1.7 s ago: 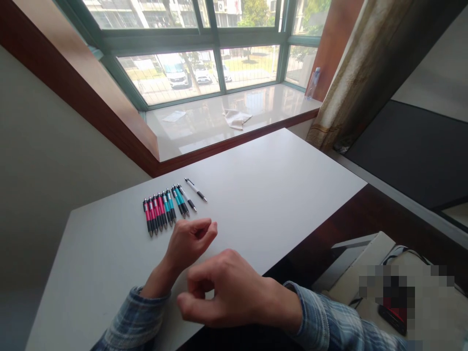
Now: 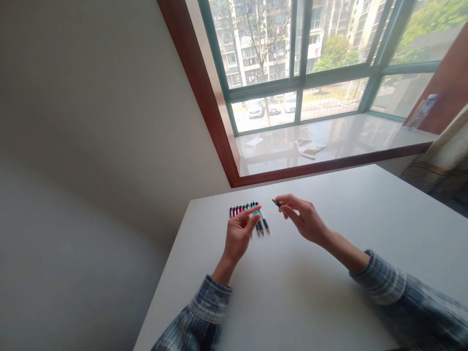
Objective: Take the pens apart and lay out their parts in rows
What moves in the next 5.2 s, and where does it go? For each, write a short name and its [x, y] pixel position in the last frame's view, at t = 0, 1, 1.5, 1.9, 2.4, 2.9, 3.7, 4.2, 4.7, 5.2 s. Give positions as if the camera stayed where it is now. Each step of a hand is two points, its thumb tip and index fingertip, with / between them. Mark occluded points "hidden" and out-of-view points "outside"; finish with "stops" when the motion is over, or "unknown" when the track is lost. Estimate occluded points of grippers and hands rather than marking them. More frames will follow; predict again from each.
white pen with black clicker (barrel): [282, 207] [275, 228] [276, 230] [272, 222] [268, 222] stops
left hand: [260, 215]/[261, 209] [257, 212]/[258, 216] [258, 212]/[256, 218] [274, 225]/[266, 216] [273, 228]/[269, 220] [268, 222]/[269, 218] [265, 221]/[265, 218] [268, 223]/[268, 216] [269, 222]/[269, 220] [269, 221]/[269, 220]
right hand: [282, 206]/[275, 204] [270, 218]/[270, 231] [269, 221]/[269, 231] [273, 213]/[272, 214] [277, 204]/[278, 208] [284, 200]/[279, 200] [287, 208]/[284, 208] [274, 216]/[273, 209] [275, 212]/[277, 214] [276, 212]/[278, 215]

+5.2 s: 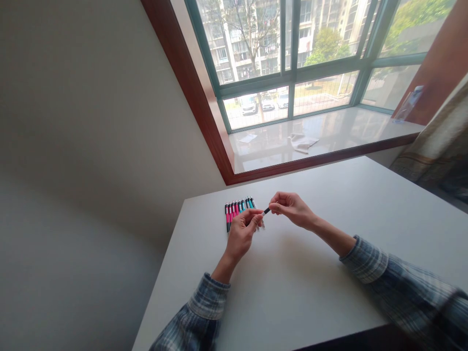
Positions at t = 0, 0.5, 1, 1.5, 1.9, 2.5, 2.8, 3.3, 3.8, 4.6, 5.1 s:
white pen with black clicker (barrel): [260, 216] [261, 215] [267, 217] [268, 219] [270, 221] [263, 219] stops
left hand: [263, 215]/[264, 214] [263, 214]/[265, 211] [273, 218]/[268, 220] [272, 218]/[269, 231] [275, 220]/[267, 239] [268, 217]/[264, 236] [270, 218]/[266, 235] [268, 217]/[265, 234] [267, 216]/[265, 235] [268, 217]/[266, 235] [267, 218]/[269, 233]
right hand: [270, 206]/[273, 209] [270, 205]/[272, 205] [268, 201]/[287, 216] [268, 204]/[286, 215] [269, 208]/[287, 216] [270, 211]/[267, 212] [267, 214]/[264, 204] [268, 210]/[264, 195] [269, 210]/[263, 192] [270, 207]/[265, 190] [276, 196]/[272, 181]

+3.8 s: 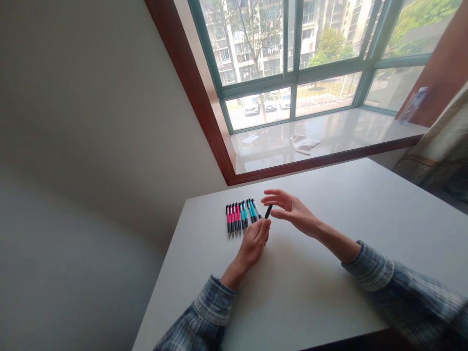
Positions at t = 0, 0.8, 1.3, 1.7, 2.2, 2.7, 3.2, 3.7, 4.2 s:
black pen grip section: hidden hidden [275, 200] [286, 188] [286, 204] [285, 204] [283, 210] stops
thin ink refill: hidden hidden [270, 213] [260, 209] [261, 206] [268, 208] [265, 209] [268, 213] [270, 212]
left hand: [269, 219]/[267, 238] [270, 220]/[267, 238] [269, 221]/[270, 237] [260, 218]/[269, 223] [260, 217]/[268, 221] [266, 219]/[274, 225] [263, 220]/[271, 225] [267, 223]/[271, 221] [269, 223]/[273, 221]
right hand: [271, 214]/[265, 195] [272, 210]/[267, 193] [278, 199]/[274, 184] [290, 185]/[290, 177] [287, 204]/[282, 201] [284, 205]/[280, 202] [274, 206]/[270, 202] [273, 206]/[272, 206] [285, 202]/[281, 199]

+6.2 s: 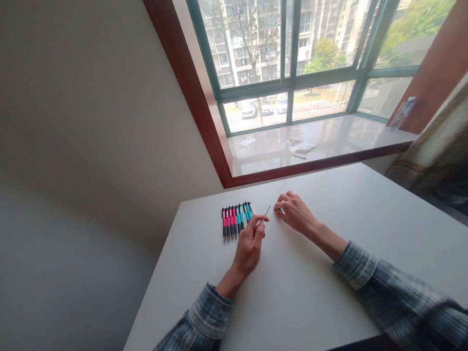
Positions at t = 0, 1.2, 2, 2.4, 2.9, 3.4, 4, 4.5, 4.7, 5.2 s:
white pen with black clicker (barrel): [261, 222] [257, 225] [251, 223] [252, 221] [253, 223] [254, 223] [255, 220] [261, 215] [261, 215] [268, 214]
thin ink refill: [266, 214] [275, 201] [270, 224] [269, 221] [270, 216] [272, 217] hidden hidden hidden [273, 221]
left hand: [263, 224]/[269, 222] [262, 225]/[268, 224] [255, 223]/[261, 221] [254, 221]/[261, 221] [255, 223]/[262, 220] [257, 223]/[262, 222] [260, 222]/[263, 217] [252, 215]/[252, 212] [252, 215]/[251, 210] [263, 222]/[261, 222]
right hand: [277, 210]/[276, 213] [282, 191]/[282, 195] [276, 223]/[272, 227] [274, 232]/[272, 239] [274, 224]/[274, 231] [275, 224]/[275, 230] [268, 226]/[266, 221] [265, 222]/[263, 219] [267, 216]/[269, 215] [271, 210]/[272, 209]

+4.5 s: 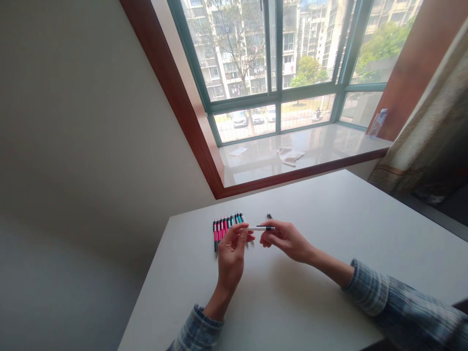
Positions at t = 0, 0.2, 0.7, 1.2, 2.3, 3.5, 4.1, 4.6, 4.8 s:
white pen with black clicker (barrel): [258, 229] [258, 229] [266, 228] [272, 208] [280, 221] [278, 234] stops
left hand: [248, 230]/[248, 226] [248, 230]/[247, 224] [260, 237]/[258, 236] [261, 239]/[257, 237] [262, 241]/[261, 243] [268, 244]/[267, 247] [268, 245]/[268, 246] [260, 236]/[259, 238] [263, 238]/[262, 238]
right hand: [263, 237]/[260, 234] [265, 231]/[267, 229] [269, 223]/[269, 222] [278, 211]/[279, 210] [284, 220]/[280, 222] [280, 228]/[277, 231] [269, 243]/[270, 243] [277, 228]/[279, 229] [277, 229]/[278, 231]

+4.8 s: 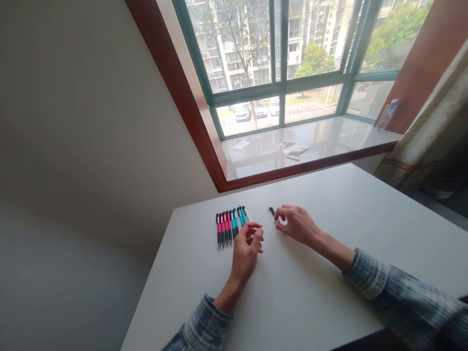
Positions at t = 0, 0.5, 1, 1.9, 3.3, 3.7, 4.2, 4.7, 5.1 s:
white pen with black grip: [248, 215] [248, 215] [248, 215] [250, 220] [253, 227] [255, 242] stops
left hand: [264, 229]/[262, 229] [263, 230]/[262, 229] [250, 233]/[260, 224] [254, 234]/[259, 236] [241, 218]/[239, 216] [243, 219]/[245, 215] [241, 219]/[250, 218] [245, 221]/[252, 227] [247, 221]/[254, 225]
right hand: [278, 221]/[279, 223] [277, 219]/[278, 219] [276, 218]/[277, 221] [274, 226]/[269, 228] [264, 231]/[261, 233] [262, 241]/[265, 252] [265, 247]/[260, 254] [263, 253]/[266, 255] [263, 251]/[267, 252]

